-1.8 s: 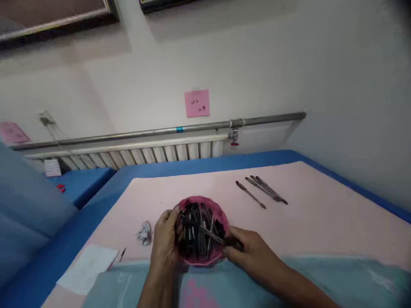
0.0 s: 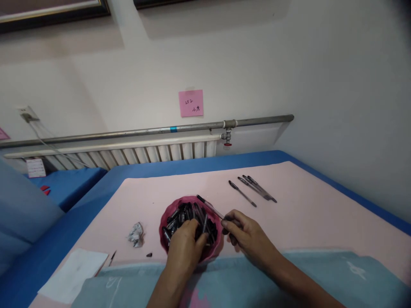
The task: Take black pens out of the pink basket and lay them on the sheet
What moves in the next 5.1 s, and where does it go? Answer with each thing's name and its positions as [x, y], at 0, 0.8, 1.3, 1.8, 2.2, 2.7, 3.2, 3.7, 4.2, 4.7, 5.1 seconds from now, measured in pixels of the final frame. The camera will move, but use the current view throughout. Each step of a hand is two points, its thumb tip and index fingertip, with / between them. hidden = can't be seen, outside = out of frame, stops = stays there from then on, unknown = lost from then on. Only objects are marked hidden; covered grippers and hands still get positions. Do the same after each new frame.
black pen with clear barrel: [214, 210] [202, 228] [200, 229] [209, 218] [200, 225] [197, 224] [197, 225] [188, 231] hidden hidden hidden
black pen with clear barrel: [243, 193] [243, 193] [243, 193] [243, 193] [243, 193] [243, 193] [243, 193] [243, 193] [244, 196] [226, 197] [201, 232]
left hand: [204, 232]/[203, 234] [189, 208]/[185, 218] [183, 208]/[180, 218] [178, 211]/[175, 216] [193, 213]/[191, 220] [189, 211]/[186, 218] [188, 211]/[185, 220] [183, 213]/[180, 222] [188, 218]/[187, 218] [186, 212]/[185, 214] [186, 210]/[185, 219]
right hand: [223, 220]/[226, 225] [216, 241]/[218, 245] [216, 240]/[218, 248] [222, 226]/[225, 235] [216, 232]/[220, 248] [214, 237]/[215, 240] [212, 235]/[216, 243] [219, 230]/[214, 226] [250, 205]/[248, 206] [240, 208]/[234, 207] [217, 244]/[218, 253]

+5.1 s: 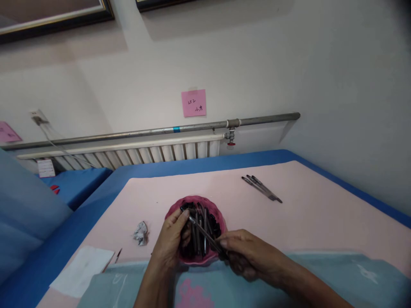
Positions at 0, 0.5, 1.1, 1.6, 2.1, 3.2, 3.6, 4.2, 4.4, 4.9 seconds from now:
black pen with clear barrel: [204, 232] [203, 230] [213, 223] [210, 234] [208, 230] [206, 230] [213, 230] [209, 221] [212, 226] [215, 217]
left hand: [190, 209]/[189, 218] [186, 207]/[185, 218] [169, 206]/[168, 216] [189, 212]/[190, 214] [184, 208]/[183, 214] [181, 206]/[180, 213] [163, 204]/[158, 216] [184, 208]/[183, 217] [181, 207]/[180, 216] [183, 213]/[185, 215]
right hand: [221, 244]/[222, 253] [222, 246]/[221, 252] [230, 237]/[230, 243] [221, 243]/[222, 251] [219, 240]/[220, 244] [218, 234]/[221, 247] [225, 233]/[228, 241] [222, 229]/[224, 231] [221, 232]/[224, 232] [223, 222]/[224, 229]

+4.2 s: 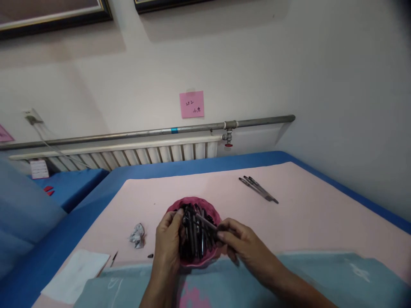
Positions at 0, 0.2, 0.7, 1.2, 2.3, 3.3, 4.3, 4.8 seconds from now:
black pen with clear barrel: [207, 222] [210, 227] [213, 218] [210, 221] [202, 229] [197, 224] hidden hidden
black pen with clear barrel: [255, 189] [255, 189] [255, 189] [255, 189] [255, 189] [255, 189] [256, 190] [226, 212]
black pen with clear barrel: [261, 187] [261, 187] [261, 187] [261, 187] [261, 187] [261, 187] [260, 189] [233, 212]
black pen with clear barrel: [261, 190] [261, 190] [261, 190] [261, 190] [261, 190] [261, 190] [258, 190] [228, 211]
left hand: [182, 209]/[181, 218] [179, 209]/[178, 218] [181, 214]/[183, 216] [192, 218]/[194, 218] [195, 216]/[196, 222] [194, 215]/[192, 221] [181, 215]/[179, 221] [183, 215]/[178, 221]
right hand: [220, 230]/[221, 232] [219, 233]/[221, 234] [221, 224]/[222, 231] [219, 226]/[220, 236] [214, 235]/[216, 243] [217, 236]/[218, 247] [263, 196]/[259, 193] [237, 221]/[231, 219]

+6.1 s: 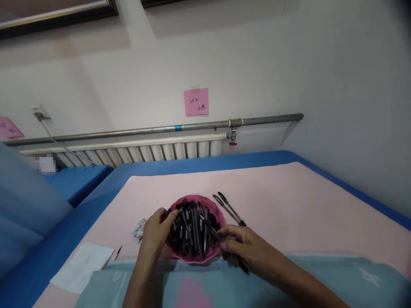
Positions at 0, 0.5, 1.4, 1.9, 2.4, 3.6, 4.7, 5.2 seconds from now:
black pen with clear barrel: [218, 237] [217, 242] [203, 228] [207, 230] [199, 232] [210, 225] [211, 219] [205, 227]
left hand: [175, 208]/[169, 219] [200, 214]/[201, 220] [183, 205]/[183, 215] [184, 206]/[182, 217] [176, 204]/[172, 217] [159, 201]/[157, 209] [174, 207]/[173, 206] [197, 215]/[195, 218]
right hand: [221, 247]/[216, 246] [217, 244]/[213, 247] [217, 237]/[221, 247] [217, 243]/[218, 243] [219, 247]/[218, 255] [223, 233]/[223, 240] [223, 229]/[226, 236] [217, 230]/[224, 248]

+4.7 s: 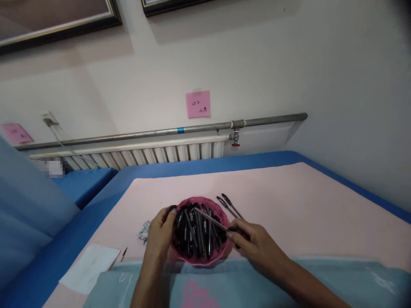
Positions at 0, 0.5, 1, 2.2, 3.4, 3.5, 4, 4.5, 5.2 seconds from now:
black pen with clear barrel: [215, 222] [210, 230] [204, 225] hidden hidden hidden hidden hidden hidden
black pen with clear barrel: [236, 210] [236, 210] [236, 210] [237, 210] [220, 243] [220, 242] [215, 239] [206, 233] [204, 230]
left hand: [179, 209]/[177, 208] [201, 217]/[200, 220] [199, 214]/[197, 220] [188, 218]/[187, 220] [184, 211]/[184, 212] [194, 215]/[194, 223] [202, 215]/[199, 225] [191, 209]/[190, 218] [186, 208]/[184, 216]
right hand: [228, 231]/[230, 239] [222, 233]/[229, 251] [221, 234]/[224, 244] [246, 215]/[244, 219] [224, 251]/[221, 255] [224, 250]/[220, 255] [221, 252]/[221, 253] [218, 259]/[223, 257] [219, 249]/[219, 244]

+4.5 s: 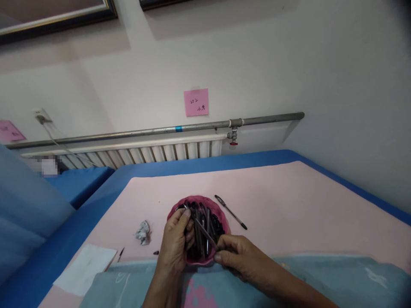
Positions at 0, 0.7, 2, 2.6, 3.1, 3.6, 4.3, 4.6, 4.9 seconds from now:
black pen with clear barrel: [205, 232] [202, 229] [209, 236] [208, 233] [204, 235] [210, 228] [214, 227] [215, 222] [208, 224]
right hand: [217, 258]/[222, 256] [217, 247]/[217, 242] [219, 246]/[217, 247] [219, 242]/[217, 244] [222, 248]/[213, 246] [222, 236]/[220, 241] [227, 228]/[227, 236] [227, 224]/[228, 231] [224, 229]/[223, 232]

